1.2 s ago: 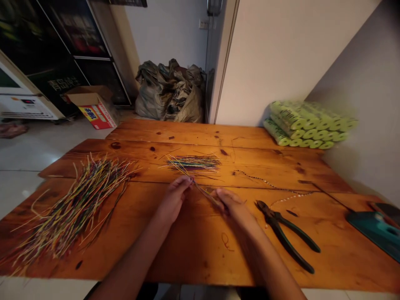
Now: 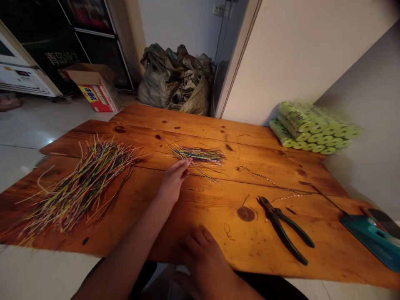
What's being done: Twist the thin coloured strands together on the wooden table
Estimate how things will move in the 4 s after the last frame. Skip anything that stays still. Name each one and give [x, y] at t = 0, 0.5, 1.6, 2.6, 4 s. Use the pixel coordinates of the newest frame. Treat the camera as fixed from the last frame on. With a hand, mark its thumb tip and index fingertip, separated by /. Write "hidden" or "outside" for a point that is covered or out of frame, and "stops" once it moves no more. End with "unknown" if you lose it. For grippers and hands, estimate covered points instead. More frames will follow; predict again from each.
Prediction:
small bunch of thin coloured strands: [196, 167] [196, 168] [215, 187] [218, 189] [214, 195]
left hand: [191, 162]/[191, 159] [191, 163]/[191, 160] [217, 186]/[203, 182] [219, 193]/[209, 187] [215, 188]/[212, 191]
right hand: [174, 272]/[175, 255] [176, 270]/[174, 268] [219, 185]/[216, 183] [220, 185]/[219, 189] [213, 193]/[210, 194]

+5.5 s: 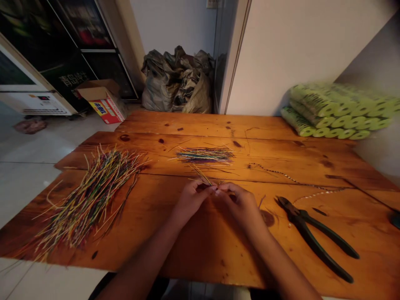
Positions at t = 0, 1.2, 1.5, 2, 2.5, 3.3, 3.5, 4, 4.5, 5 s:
left hand: [216, 187]/[216, 188] [211, 185]/[212, 186] [211, 185]/[212, 185] [210, 188]/[211, 187] [211, 189]/[211, 189] [211, 189]/[211, 188] [212, 188]/[212, 188] [212, 189]/[211, 190] [209, 183]/[208, 187] [206, 187]/[207, 190]
right hand: [217, 191]/[215, 192] [216, 185]/[216, 188] [218, 182]/[216, 187] [209, 191]/[214, 192] [208, 194]/[216, 193] [209, 190]/[215, 189] [209, 192]/[216, 190] [207, 194]/[216, 191] [211, 188]/[214, 191] [210, 188]/[213, 192]

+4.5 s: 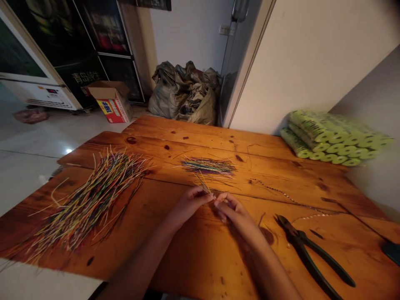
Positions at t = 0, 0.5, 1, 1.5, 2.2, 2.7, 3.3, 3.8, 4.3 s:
right hand: [216, 201]/[218, 203] [216, 201]/[218, 205] [212, 205]/[219, 207] [215, 203]/[219, 204] [219, 202]/[226, 198] [225, 197]/[222, 196] [215, 203]/[221, 207] [215, 205]/[217, 201] [222, 199]/[220, 190]

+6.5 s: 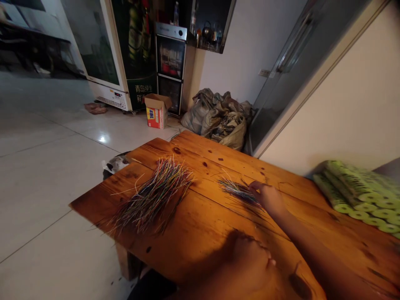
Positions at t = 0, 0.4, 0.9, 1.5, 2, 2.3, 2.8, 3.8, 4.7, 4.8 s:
small bunch of thin coloured strands: hidden [264, 178] [258, 181] [259, 180] [258, 208] [250, 210] [251, 211] [244, 212] stops
single pale thin strand: hidden hidden hidden hidden hidden hidden hidden [256, 201] [258, 203] [264, 206]
left hand: [276, 263]/[271, 261] [274, 262]/[267, 261] [266, 249]/[260, 250] [255, 242]/[252, 242] [248, 206]/[251, 203] [246, 202]/[251, 210] [249, 205]/[250, 207] [246, 209]/[245, 206] [248, 211]/[245, 211] [248, 211]/[246, 212]
right hand: [251, 187]/[249, 190] [265, 174]/[263, 176] [263, 184]/[259, 186] [263, 183]/[259, 183] [258, 209]/[256, 209] [252, 215]/[251, 216] [254, 218]/[252, 219] [249, 222]/[246, 223] [274, 217]/[272, 217] [279, 218]/[278, 218]

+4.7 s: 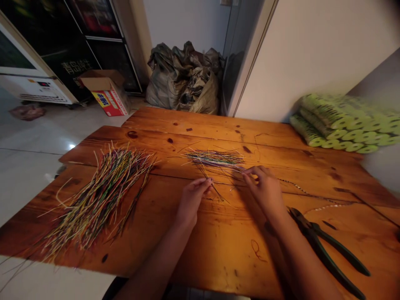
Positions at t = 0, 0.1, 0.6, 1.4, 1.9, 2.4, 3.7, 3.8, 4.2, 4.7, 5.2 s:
small bunch of thin coloured strands: [211, 184] [212, 185] [212, 181] [207, 176] [210, 179] stops
single pale thin strand: [227, 166] [233, 167] [222, 186] hidden hidden hidden hidden hidden hidden hidden hidden
right hand: [245, 174]/[244, 175] [249, 175]/[249, 175] [234, 198]/[235, 200] [234, 189]/[229, 186] [234, 177]/[229, 171] [236, 177]/[231, 170] [233, 178]/[226, 168] [233, 178]/[226, 168] [233, 179]/[225, 168] [229, 179]/[221, 169] [233, 178]/[221, 164]

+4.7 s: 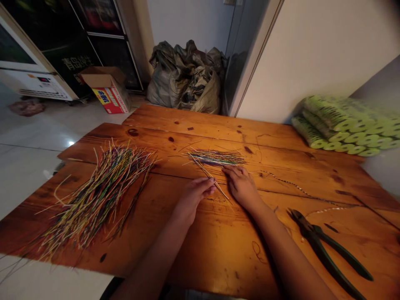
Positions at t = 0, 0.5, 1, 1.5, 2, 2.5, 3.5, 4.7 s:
small bunch of thin coloured strands: [212, 181] [212, 179] [223, 188] [236, 204] [236, 202] [220, 183] [198, 172] [209, 178]
left hand: [216, 179]/[216, 180] [215, 179]/[216, 180] [228, 190]/[228, 192] [241, 208]/[239, 212] [240, 208]/[239, 211] [226, 187]/[225, 189] [197, 170]/[196, 167] [209, 178]/[210, 176]
right hand: [231, 179]/[222, 170] [235, 178]/[223, 165] [266, 169]/[260, 161] [243, 181]/[246, 174] [235, 180]/[240, 174] [228, 187]/[223, 197] [247, 201]/[238, 195] [244, 203]/[234, 192]

